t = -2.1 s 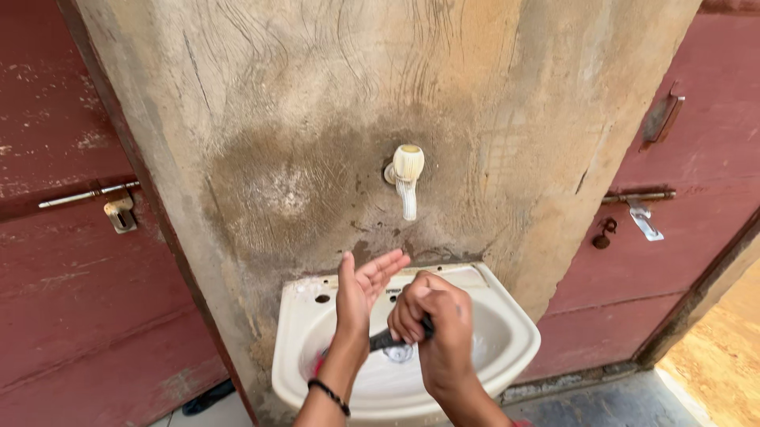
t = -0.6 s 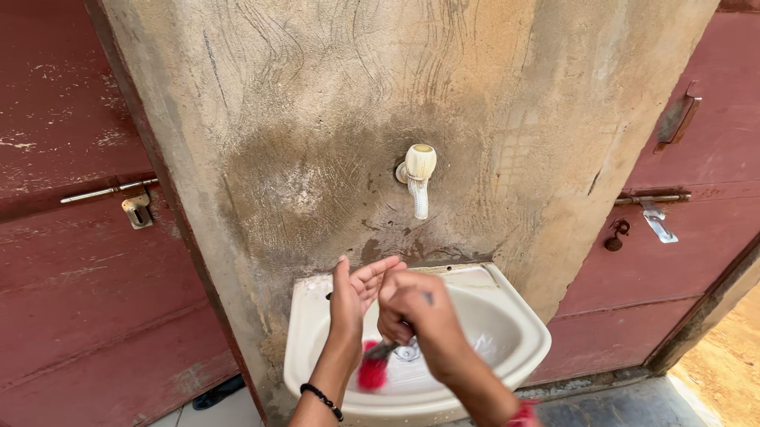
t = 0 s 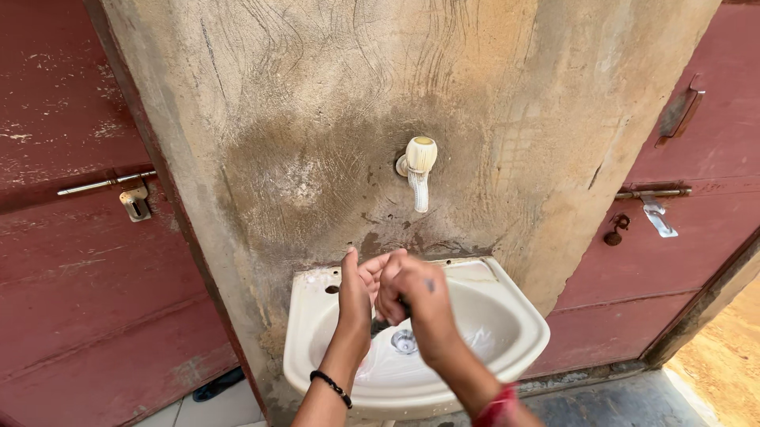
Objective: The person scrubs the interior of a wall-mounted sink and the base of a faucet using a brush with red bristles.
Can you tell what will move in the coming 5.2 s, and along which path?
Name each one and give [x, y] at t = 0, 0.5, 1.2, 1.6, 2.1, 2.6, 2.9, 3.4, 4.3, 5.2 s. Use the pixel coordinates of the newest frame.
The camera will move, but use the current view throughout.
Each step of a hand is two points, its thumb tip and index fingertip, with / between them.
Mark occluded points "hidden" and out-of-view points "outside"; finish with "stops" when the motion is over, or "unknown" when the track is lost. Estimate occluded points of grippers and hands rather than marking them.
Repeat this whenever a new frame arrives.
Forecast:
black-handled brush with red bristles: [380, 325] [397, 326] [394, 318] [405, 322] [400, 320] [431, 306] [441, 303] [437, 313] [501, 306] [521, 296]
left hand: [348, 250]/[400, 258] [346, 251]/[399, 255] [347, 243]/[400, 251] [388, 267]/[420, 297] [367, 276]/[394, 305] [384, 272]/[415, 304] [462, 308]/[458, 297] [465, 304]/[460, 291] [513, 301]/[495, 275] [530, 264]/[511, 242]
right hand: [396, 273]/[400, 298] [386, 280]/[390, 292] [434, 257]/[436, 265] [421, 264]/[422, 278] [379, 256]/[385, 280] [414, 236]/[421, 266] [436, 223]/[439, 246] [418, 240]/[432, 270] [468, 258]/[488, 281] [493, 254]/[516, 275]

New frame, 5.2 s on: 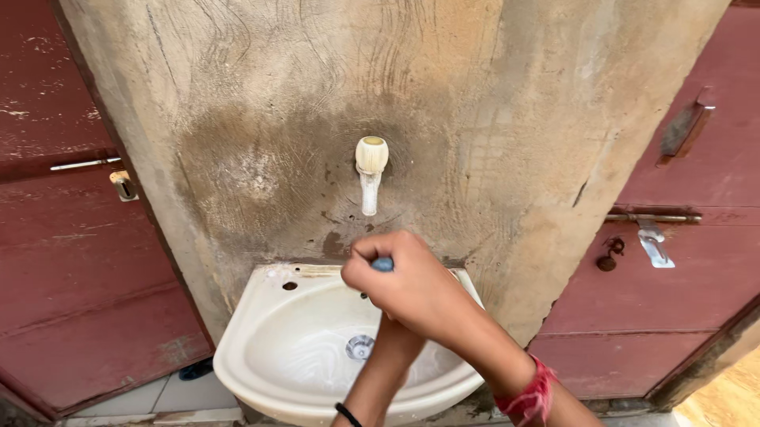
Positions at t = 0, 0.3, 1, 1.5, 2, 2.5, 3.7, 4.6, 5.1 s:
black-handled brush with red bristles: [410, 314] [408, 332] [375, 324] [359, 327] [346, 307] [353, 299] [331, 309] [353, 332] [367, 319]
left hand: [444, 282]/[433, 257] [432, 326]/[423, 300] [405, 322]/[398, 306] [393, 326]/[385, 325] [392, 291]/[381, 295] [393, 274]/[380, 262] [374, 293]/[364, 287] [379, 317]/[372, 303] [383, 301]/[375, 283]
right hand: [354, 265]/[376, 291] [363, 278]/[380, 303] [379, 258]/[383, 282] [384, 266]/[387, 287] [399, 212]/[395, 242] [370, 200]/[374, 231] [353, 223]/[355, 251] [314, 271]/[339, 296] [301, 251]/[334, 282]

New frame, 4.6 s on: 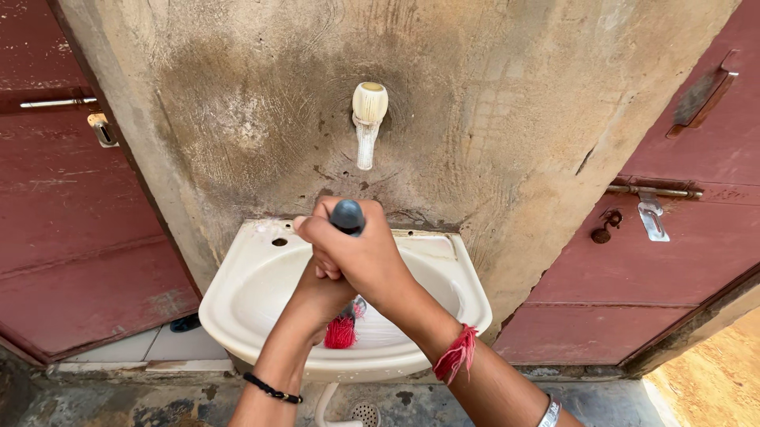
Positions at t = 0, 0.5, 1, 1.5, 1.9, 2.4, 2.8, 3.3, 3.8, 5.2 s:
black-handled brush with red bristles: [343, 288] [358, 275] [370, 278] [371, 283] [322, 287] [338, 286] [344, 288] [341, 292] [358, 291] [362, 272]
left hand: [371, 274]/[364, 259] [377, 257]/[368, 239] [384, 256]/[376, 243] [384, 262]/[372, 242] [355, 272]/[347, 264] [366, 272]/[361, 259] [372, 279]/[363, 263] [363, 282]/[356, 266] [377, 269]/[368, 246] [387, 257]/[379, 247]
right hand: [300, 220]/[328, 248] [285, 196]/[323, 232] [304, 206]/[326, 234] [297, 237]/[325, 260] [284, 215]/[314, 252] [272, 216]/[300, 247] [278, 223]/[312, 257] [272, 228]/[304, 263] [281, 235]/[310, 256] [323, 188]/[348, 219]

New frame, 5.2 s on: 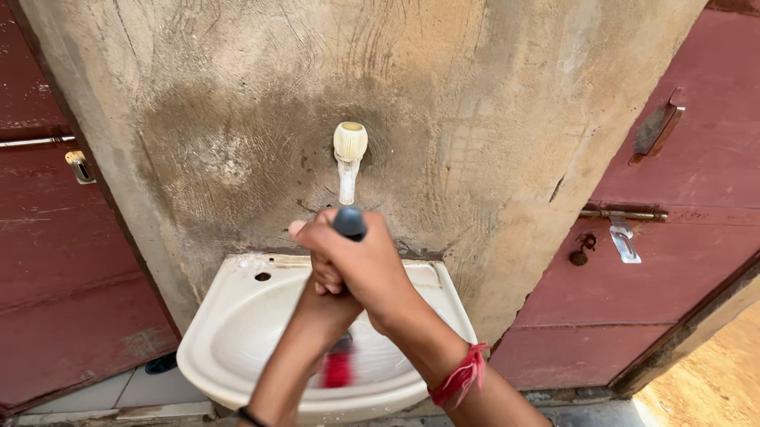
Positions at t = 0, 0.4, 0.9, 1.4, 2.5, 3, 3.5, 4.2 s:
black-handled brush with red bristles: [341, 311] [336, 317] [330, 320] [322, 322] [321, 321] [323, 320] [326, 330] [328, 334]
left hand: [366, 293]/[358, 283] [365, 301]/[353, 298] [359, 301]/[346, 298] [348, 314]/[340, 300] [347, 314]/[340, 298] [352, 308]/[345, 297] [351, 317]/[343, 309] [354, 321]/[347, 316]
right hand: [300, 233]/[324, 262] [310, 243]/[334, 269] [300, 241]/[332, 274] [275, 251]/[303, 283] [272, 251]/[299, 283] [272, 241]/[308, 277] [287, 263]/[315, 292] [291, 269]/[317, 301]

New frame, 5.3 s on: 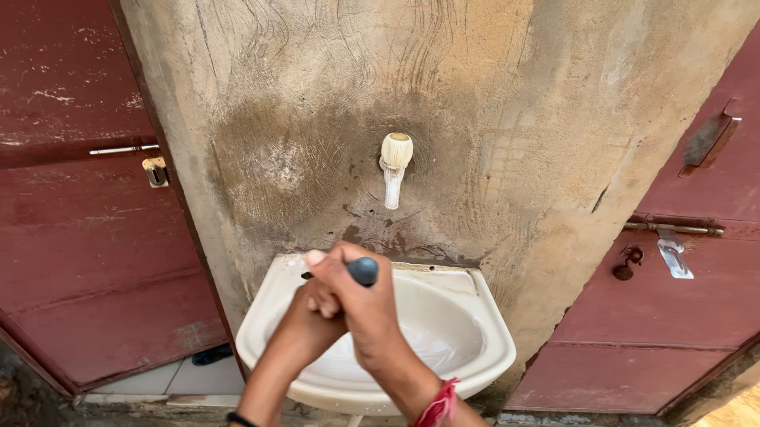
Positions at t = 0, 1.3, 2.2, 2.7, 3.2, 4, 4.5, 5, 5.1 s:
black-handled brush with red bristles: [323, 323] [388, 319] [349, 299] [351, 301] [348, 300] [353, 294] [361, 302] [363, 299] [362, 293]
left hand: [351, 321]/[338, 312] [418, 298]/[412, 278] [368, 209]/[394, 222] [386, 229]/[366, 249] [381, 218]/[357, 242] [382, 203]/[357, 229] [393, 205]/[366, 234] [390, 196]/[363, 229] [387, 198]/[363, 235]
right hand: [313, 263]/[328, 293] [362, 242]/[380, 267] [366, 240]/[368, 255] [357, 258]/[363, 247] [353, 259]/[358, 244] [343, 241]/[351, 238] [353, 253]/[355, 242] [353, 245]/[353, 237] [347, 241]/[351, 246]

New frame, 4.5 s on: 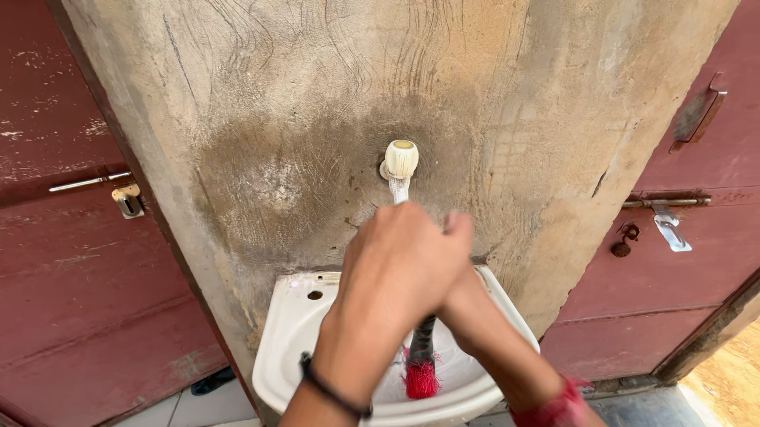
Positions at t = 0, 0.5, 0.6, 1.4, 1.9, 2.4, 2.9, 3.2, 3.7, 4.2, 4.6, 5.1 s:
black-handled brush with red bristles: [424, 325] [427, 322] [419, 314] [429, 312] [438, 314] stops
left hand: [457, 222]/[423, 253] [451, 212]/[417, 247] [446, 215]/[417, 254] [453, 214]/[426, 256] [468, 206]/[433, 244] [481, 206]/[446, 245] [468, 207]/[438, 242] [473, 201]/[439, 248] [465, 206]/[437, 256] [446, 208]/[420, 258] [464, 215]/[432, 257] [469, 236]/[442, 264]
right hand: [401, 271]/[398, 257] [403, 263]/[399, 254] [390, 257]/[391, 261] [393, 260]/[397, 264] [407, 258]/[409, 265] [433, 256]/[427, 249] [411, 258]/[411, 263] [426, 259]/[418, 255] [411, 257]/[410, 262] [402, 268]/[405, 275] [411, 268]/[408, 270] [419, 270]/[418, 263]

